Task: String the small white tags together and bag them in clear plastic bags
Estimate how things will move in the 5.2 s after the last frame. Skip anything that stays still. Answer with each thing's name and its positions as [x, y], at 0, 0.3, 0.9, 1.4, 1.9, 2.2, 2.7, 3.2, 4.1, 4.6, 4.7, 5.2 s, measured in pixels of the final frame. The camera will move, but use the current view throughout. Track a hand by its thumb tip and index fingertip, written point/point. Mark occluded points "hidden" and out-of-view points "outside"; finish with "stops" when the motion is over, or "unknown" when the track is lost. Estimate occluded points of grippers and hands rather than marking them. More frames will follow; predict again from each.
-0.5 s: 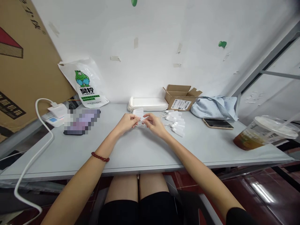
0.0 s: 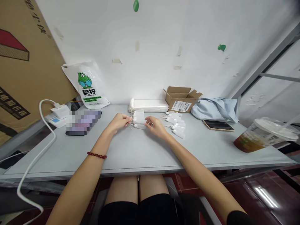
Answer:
small white tag with metal clasp: hidden hidden hidden [169, 118] [152, 118] [150, 119] [146, 122] stops
left hand: [135, 119]/[131, 124] [132, 117]/[131, 122] [133, 116]/[133, 120] [135, 117]/[135, 121] [141, 118]/[140, 120] [142, 118]/[141, 121] [144, 119]/[142, 123] [142, 118]/[140, 122] stops
right hand: [145, 124]/[144, 121] [143, 130]/[144, 120] [165, 119]/[163, 117] [170, 121]/[168, 121] [153, 119]/[151, 118] [151, 121]/[150, 120] [148, 124]/[148, 121] stops

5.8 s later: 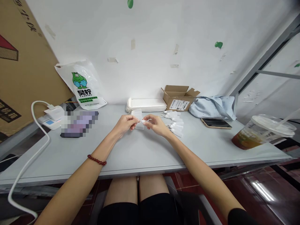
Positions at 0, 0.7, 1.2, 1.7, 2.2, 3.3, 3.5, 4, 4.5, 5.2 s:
small white tag with metal clasp: [144, 122] [143, 120] [142, 122] [135, 114] [136, 112] hidden hidden hidden hidden hidden
small white tag with metal clasp: hidden hidden hidden hidden [170, 112] [154, 111] [150, 113] [148, 113] [147, 115] [146, 117]
left hand: [140, 121]/[137, 124] [139, 120]/[139, 123] [142, 122]/[138, 126] [129, 111]/[129, 114] [128, 109]/[130, 111] [133, 113]/[134, 111] [140, 113]/[140, 116] [141, 114]/[141, 116] [140, 114]/[141, 117] [141, 116]/[141, 119]
right hand: [143, 123]/[144, 122] [143, 121]/[144, 117] [143, 123]/[142, 120] [150, 115]/[151, 110] [171, 111]/[168, 108] [159, 110]/[157, 110] [154, 110]/[153, 112] [152, 110]/[152, 113] [151, 111]/[151, 115] [148, 114]/[149, 119]

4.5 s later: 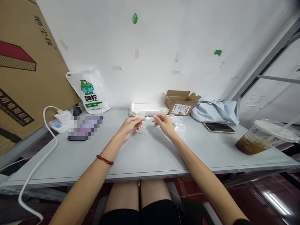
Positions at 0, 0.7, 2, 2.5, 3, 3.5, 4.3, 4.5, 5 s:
small white tag with metal clasp: [150, 119] [149, 121] [147, 123] [141, 115] [141, 117] [141, 116] hidden hidden hidden
small white tag with metal clasp: hidden hidden hidden hidden [173, 118] [165, 116] [152, 118] stops
left hand: [143, 118]/[144, 121] [144, 120]/[144, 123] [143, 122]/[141, 125] [136, 117]/[134, 119] [132, 117]/[133, 116] [134, 118]/[135, 116] [145, 119]/[143, 122] stops
right hand: [154, 115]/[153, 119] [151, 118]/[152, 123] [149, 122]/[149, 123] [162, 118]/[160, 115] [175, 122]/[172, 119] [166, 118]/[165, 115] [156, 116]/[155, 117] [154, 117]/[153, 118] [154, 117]/[151, 117]

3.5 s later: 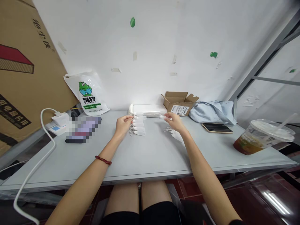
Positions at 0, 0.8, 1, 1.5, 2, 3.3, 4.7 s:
small white tag with metal clasp: [164, 117] [151, 119] [150, 120] [150, 120] [149, 120] [148, 122] [140, 118]
left hand: [133, 119]/[134, 117] [143, 120]/[141, 123] [144, 120]/[142, 123] [143, 120]/[142, 123] [144, 120]/[142, 124] [143, 121]/[141, 125] [132, 114]/[131, 116]
right hand: [165, 119]/[164, 116] [154, 117]/[154, 118] [152, 118]/[152, 119] [153, 118]/[150, 118] [152, 119]/[149, 118] [151, 120]/[148, 120] [145, 120]/[144, 117]

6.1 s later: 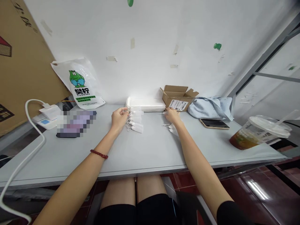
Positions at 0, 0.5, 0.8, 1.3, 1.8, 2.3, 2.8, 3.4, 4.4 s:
small white tag with metal clasp: [167, 112] [165, 112] [159, 109] [145, 114] [145, 115] [146, 114] [147, 113] [146, 113] [143, 114]
left hand: [129, 112]/[129, 109] [141, 131]/[138, 124] [141, 126]/[137, 122] [137, 114]/[137, 115] [140, 115]/[138, 119] [138, 113]/[137, 118] [138, 112]/[138, 118] [137, 112]/[136, 117] [138, 113]/[136, 115]
right hand: [166, 114]/[165, 110] [165, 114]/[162, 112] [158, 110]/[156, 108] [145, 114]/[143, 116] [145, 113]/[144, 116] [146, 113]/[146, 117] [148, 112]/[146, 116] [147, 112]/[147, 116] [144, 112]/[144, 117]

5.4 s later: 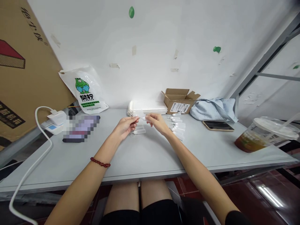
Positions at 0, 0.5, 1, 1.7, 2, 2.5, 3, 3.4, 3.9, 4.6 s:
left hand: [140, 117]/[139, 119] [140, 118]/[140, 119] [141, 118]/[139, 120] [142, 119]/[139, 124] [140, 116]/[139, 121] [141, 119]/[139, 123] [135, 116]/[133, 119] [132, 118]/[131, 120] [130, 119]/[131, 119] [130, 120]/[132, 118]
right hand: [146, 117]/[146, 121] [146, 117]/[145, 121] [146, 117]/[145, 121] [144, 119]/[145, 122] [144, 118]/[144, 120] [144, 119]/[145, 121] [152, 113]/[151, 114] [179, 114]/[177, 111] [179, 115]/[175, 114] [176, 116]/[174, 116]

